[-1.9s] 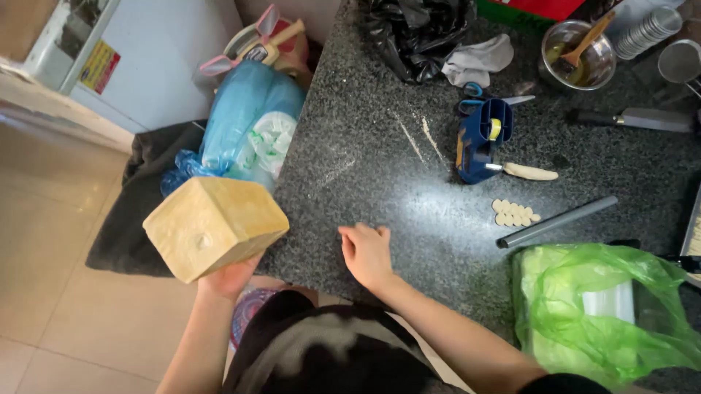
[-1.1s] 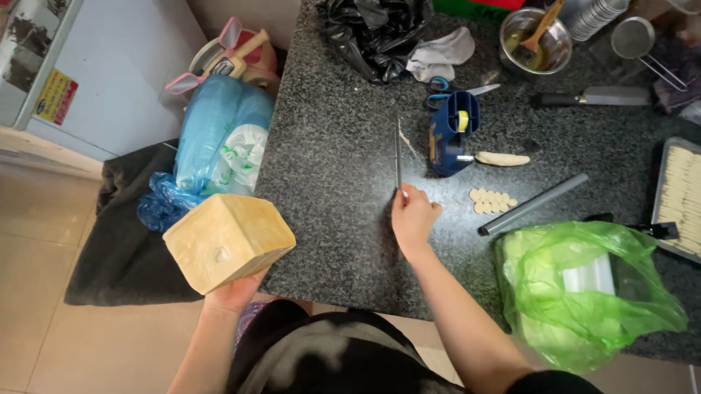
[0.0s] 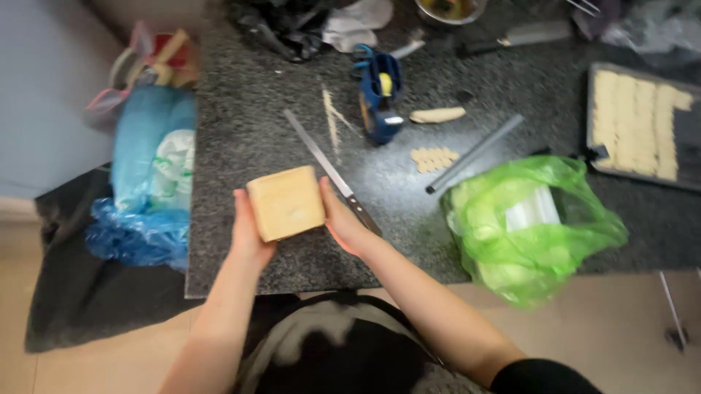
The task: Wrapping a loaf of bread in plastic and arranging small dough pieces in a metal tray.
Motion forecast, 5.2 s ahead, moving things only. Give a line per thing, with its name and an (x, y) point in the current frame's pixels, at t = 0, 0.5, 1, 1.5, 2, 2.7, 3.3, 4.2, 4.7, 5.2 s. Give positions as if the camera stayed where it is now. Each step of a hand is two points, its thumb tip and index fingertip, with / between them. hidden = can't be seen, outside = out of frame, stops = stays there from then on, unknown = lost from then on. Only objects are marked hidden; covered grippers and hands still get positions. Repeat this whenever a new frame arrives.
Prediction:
clear plastic bag: hidden hidden (530, 218) (578, 203) (416, 195) (316, 225) (285, 252) (279, 265) (243, 165) (314, 272)
left hand: (237, 191)/(274, 180) (261, 186)/(237, 160) (412, 214)/(412, 192) (486, 220)/(477, 154) (322, 183)/(332, 178) (324, 215)/(318, 176) (297, 220)/(273, 198) (256, 258)/(234, 260) (125, 142)/(162, 126) (254, 218)/(263, 216)
right hand: (327, 180)/(301, 180) (542, 199)/(540, 200) (524, 224)/(523, 225) (666, 195)/(641, 203) (532, 153)/(517, 142) (354, 208)/(339, 150) (315, 231)/(310, 207) (337, 214)/(358, 219) (328, 128)/(323, 141) (330, 182)/(328, 187)

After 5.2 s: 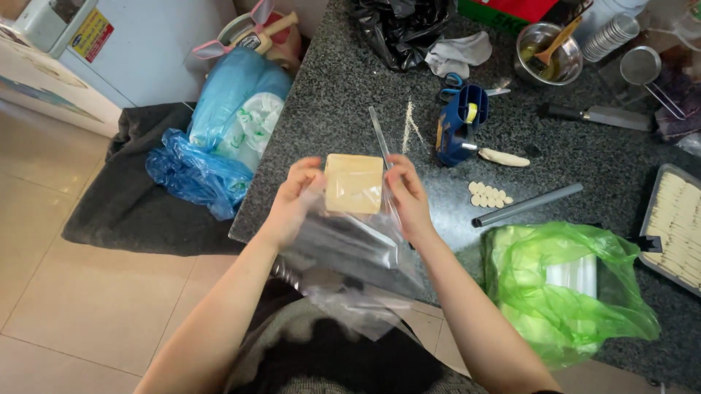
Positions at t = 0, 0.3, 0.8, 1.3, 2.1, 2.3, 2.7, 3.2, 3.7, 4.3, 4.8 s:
loaf of sliced bread: (354, 183) (354, 183) (354, 183) (354, 183) (352, 191) (353, 192) (353, 192) (342, 170) (338, 148) (351, 127) (336, 194)
clear plastic bag: (350, 250) (355, 216) (351, 205) (352, 206) (352, 211) (353, 213) (355, 205) (342, 153) (338, 131) (356, 122) (340, 189)
left hand: (319, 180)/(325, 183) (324, 160)/(332, 160) (326, 195)/(320, 179) (323, 188)/(323, 179) (337, 194)/(340, 181) (324, 204)/(323, 203) (320, 209)/(320, 206) (303, 141)/(345, 159) (321, 189)/(318, 186) (307, 99)/(307, 104) (319, 128)/(313, 126)
right hand: (393, 175)/(388, 179) (391, 157)/(383, 159) (382, 174)/(376, 171) (371, 183)/(369, 173) (374, 199)/(375, 182) (383, 192)/(377, 181) (367, 214)/(362, 204) (385, 153)/(358, 164) (361, 192)/(362, 178) (403, 91)/(410, 104) (376, 235)/(402, 236)

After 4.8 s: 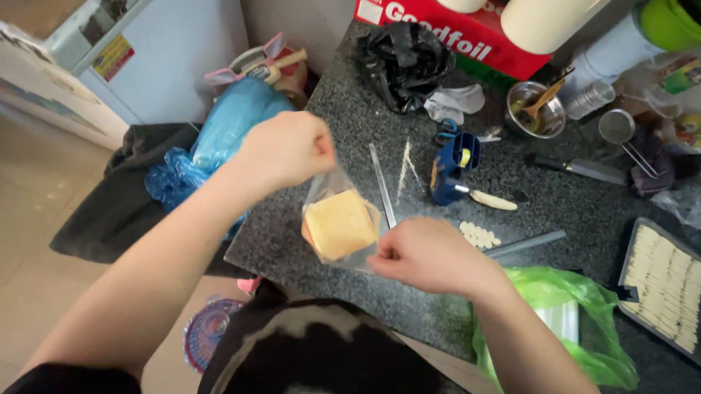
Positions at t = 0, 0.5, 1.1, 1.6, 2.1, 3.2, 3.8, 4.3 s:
loaf of sliced bread: (341, 224) (345, 215) (343, 227) (346, 223) (346, 227) (350, 225) (360, 210) (360, 212)
clear plastic bag: (342, 219) (343, 202) (353, 213) (347, 209) (348, 213) (349, 225) (359, 210) (358, 212)
left hand: (327, 161)/(321, 159) (339, 246)/(334, 238) (324, 270)/(287, 199) (331, 228)/(311, 197) (340, 269)/(350, 231) (336, 258)/(357, 223) (353, 241)/(368, 220) (351, 244)/(365, 223)
right hand: (375, 266)/(398, 269) (340, 177)/(355, 175) (389, 257)/(393, 210) (357, 237)/(377, 206) (380, 215)/(388, 199) (410, 217)/(412, 215) (470, 176)/(465, 178) (450, 200)/(449, 202)

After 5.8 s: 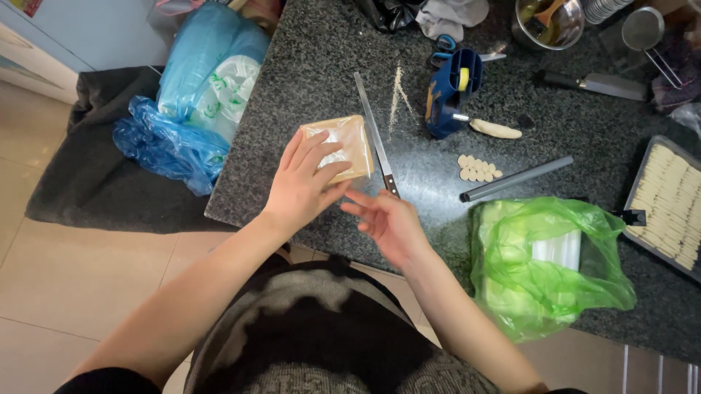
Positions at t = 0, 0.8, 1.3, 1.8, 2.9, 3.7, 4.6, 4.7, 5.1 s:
loaf of sliced bread: (337, 149) (347, 169) (337, 178) (337, 177) (342, 185) (341, 182) (326, 163) stops
clear plastic bag: (337, 149) (347, 169) (337, 178) (337, 177) (342, 185) (341, 182) (326, 163) stops
small yellowish tape roll: (463, 79) (463, 79) (463, 79) (463, 79) (463, 79) (463, 79) (463, 79) (463, 79) (478, 110)
left hand: (345, 184)/(344, 165) (314, 189)/(273, 127) (320, 216)/(306, 163) (296, 192)/(296, 173) (310, 180)/(313, 193) (323, 183)/(314, 171) (296, 195)/(330, 165) (295, 196)/(328, 167) (320, 214)/(328, 175)
right hand: (373, 202)/(375, 195) (411, 168)/(368, 156) (361, 188)/(390, 151) (398, 179)/(395, 175) (387, 177)/(381, 181) (366, 180)/(373, 174) (476, 110)/(478, 112) (469, 108)/(468, 117) (475, 121)/(470, 126)

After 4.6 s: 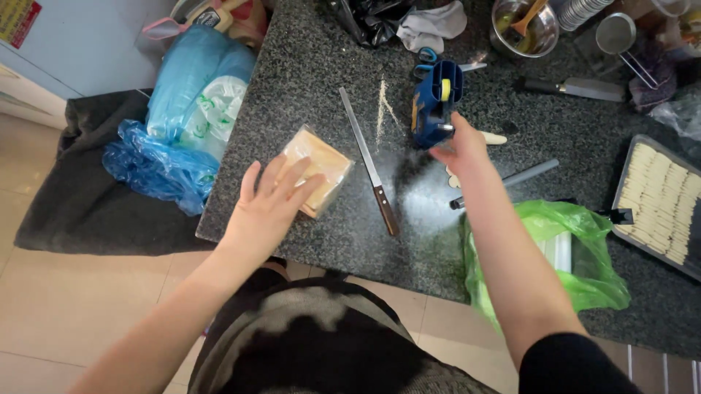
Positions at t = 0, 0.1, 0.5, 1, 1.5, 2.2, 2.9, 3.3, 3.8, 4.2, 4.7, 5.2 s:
loaf of sliced bread: (313, 171) (314, 170) (312, 174) (311, 174) (311, 175) (310, 172) (309, 173) (311, 174) (309, 176) (308, 184) (302, 174) (299, 175)
clear plastic bag: (313, 171) (314, 170) (312, 174) (311, 174) (311, 175) (310, 172) (309, 173) (311, 174) (309, 176) (308, 184) (302, 174) (299, 175)
small yellowish tape roll: (445, 90) (445, 90) (461, 112) (460, 97) (458, 81) (450, 76) (444, 91) stops
left hand: (285, 204)/(317, 172) (285, 205)/(315, 174) (310, 221)/(315, 183) (304, 220)/(314, 180) (303, 219)/(314, 180) (303, 218)/(314, 178) (303, 218)/(314, 179) (303, 219)/(314, 180) (302, 221)/(313, 182) (301, 223)/(313, 184) (300, 224)/(308, 184) (298, 224)/(305, 186)
right hand: (460, 113)/(463, 114) (454, 111)/(453, 120) (460, 124)/(456, 129) (481, 78)/(474, 82) (485, 64)/(480, 69) (459, 95)/(458, 102) (454, 120)/(452, 124) (462, 126)/(448, 135) (450, 135)/(442, 139) (409, 152)/(403, 155) (333, 185)/(358, 134) (345, 166)/(344, 174)

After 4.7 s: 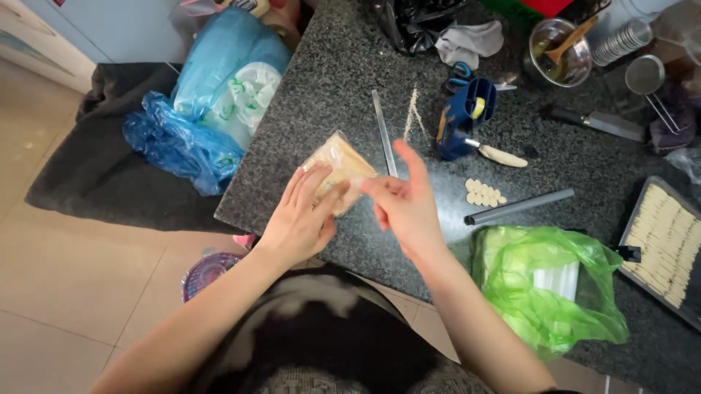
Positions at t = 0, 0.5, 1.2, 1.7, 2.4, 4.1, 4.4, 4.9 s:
loaf of sliced bread: (338, 172) (335, 173) (337, 177) (334, 171) (110, 380) hidden hidden hidden
clear plastic bag: (338, 172) (335, 173) (337, 177) (334, 171) (110, 380) hidden hidden hidden
left hand: (328, 220)/(344, 183) (325, 221)/(341, 184) (329, 230)/(355, 195) (348, 205)/(299, 160) outside unknown
right hand: (368, 187)/(397, 141) (383, 170)/(378, 178) (441, 197)/(432, 205) (423, 234)/(405, 232) (141, 307)/(133, 301) unknown

